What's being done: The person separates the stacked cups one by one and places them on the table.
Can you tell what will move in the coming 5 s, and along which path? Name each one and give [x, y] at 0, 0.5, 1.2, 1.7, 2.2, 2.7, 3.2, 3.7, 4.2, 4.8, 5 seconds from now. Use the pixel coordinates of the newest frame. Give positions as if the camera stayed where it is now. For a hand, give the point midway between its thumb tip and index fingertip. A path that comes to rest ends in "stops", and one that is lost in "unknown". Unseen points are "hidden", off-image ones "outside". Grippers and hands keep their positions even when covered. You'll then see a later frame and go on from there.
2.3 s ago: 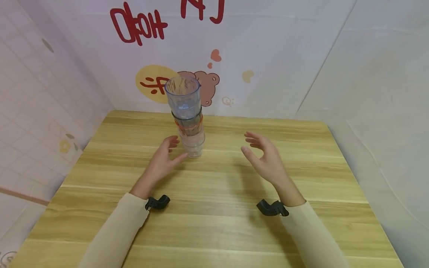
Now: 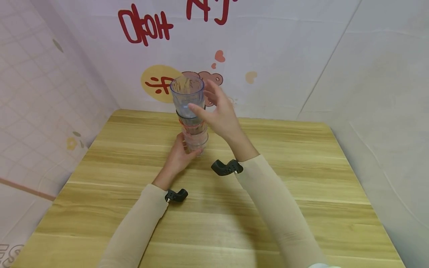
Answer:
blue translucent cup: [188, 96] [188, 97] [188, 89] [193, 78] [213, 77] [230, 90] [235, 107] [235, 120] [236, 130] [237, 136] [237, 137]
right hand: [200, 92] [190, 87] [190, 77] [195, 68] [217, 68] [233, 82] [237, 100] [239, 114] [240, 125] [240, 132] [240, 133]

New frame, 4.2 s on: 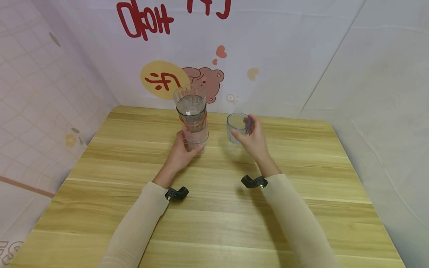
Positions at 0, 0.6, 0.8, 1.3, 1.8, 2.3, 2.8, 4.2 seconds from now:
right hand: [241, 123] [242, 130] [241, 131] [243, 133] [249, 126] [245, 120] [237, 114] [202, 100]

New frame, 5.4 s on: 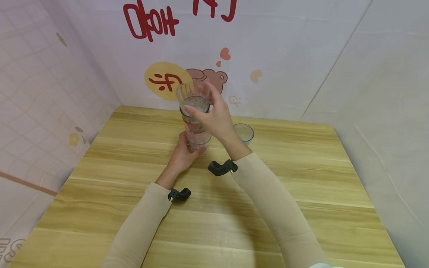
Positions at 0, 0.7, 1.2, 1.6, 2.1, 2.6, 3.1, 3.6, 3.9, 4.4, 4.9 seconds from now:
clear faceted cup: [194, 100] [200, 86] [221, 89] [239, 97] [253, 110] [262, 116] [271, 123] [272, 131] [271, 137] [270, 140] [268, 141]
right hand: [195, 94] [202, 79] [224, 81] [241, 89] [257, 103] [266, 110] [276, 117] [276, 127] [274, 134] [273, 138] [280, 134]

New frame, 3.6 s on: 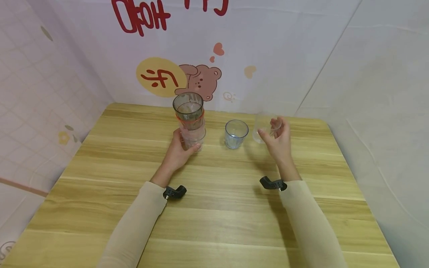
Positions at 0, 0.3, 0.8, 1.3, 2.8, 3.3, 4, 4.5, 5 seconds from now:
clear faceted cup: [266, 127] [265, 134] [264, 136] stops
right hand: [270, 123] [269, 130] [268, 135] [275, 130] [226, 103] [206, 103] [189, 104] stops

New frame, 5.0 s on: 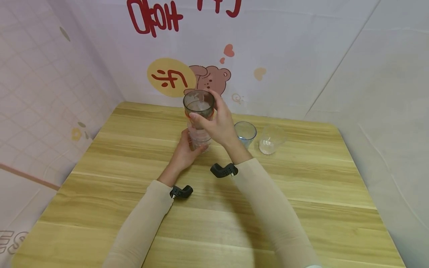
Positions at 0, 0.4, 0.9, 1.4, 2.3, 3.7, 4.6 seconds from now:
dark gray translucent cup: [200, 109] [202, 107] [207, 99] [224, 100] [240, 130] [245, 157] [244, 160]
right hand: [199, 102] [204, 99] [209, 91] [227, 92] [243, 127] [247, 156] [248, 158]

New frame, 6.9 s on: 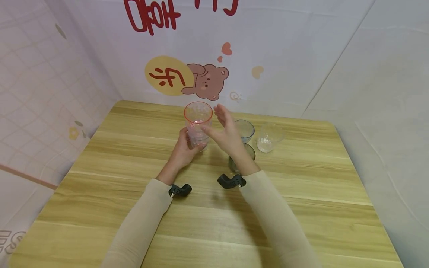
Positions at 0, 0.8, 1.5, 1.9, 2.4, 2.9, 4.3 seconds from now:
pink translucent cup: [198, 120] [198, 119] [206, 108] [225, 109] [243, 115] [259, 126] [273, 152]
right hand: [210, 114] [198, 112] [208, 100] [228, 101] [248, 109] [265, 120] [278, 151]

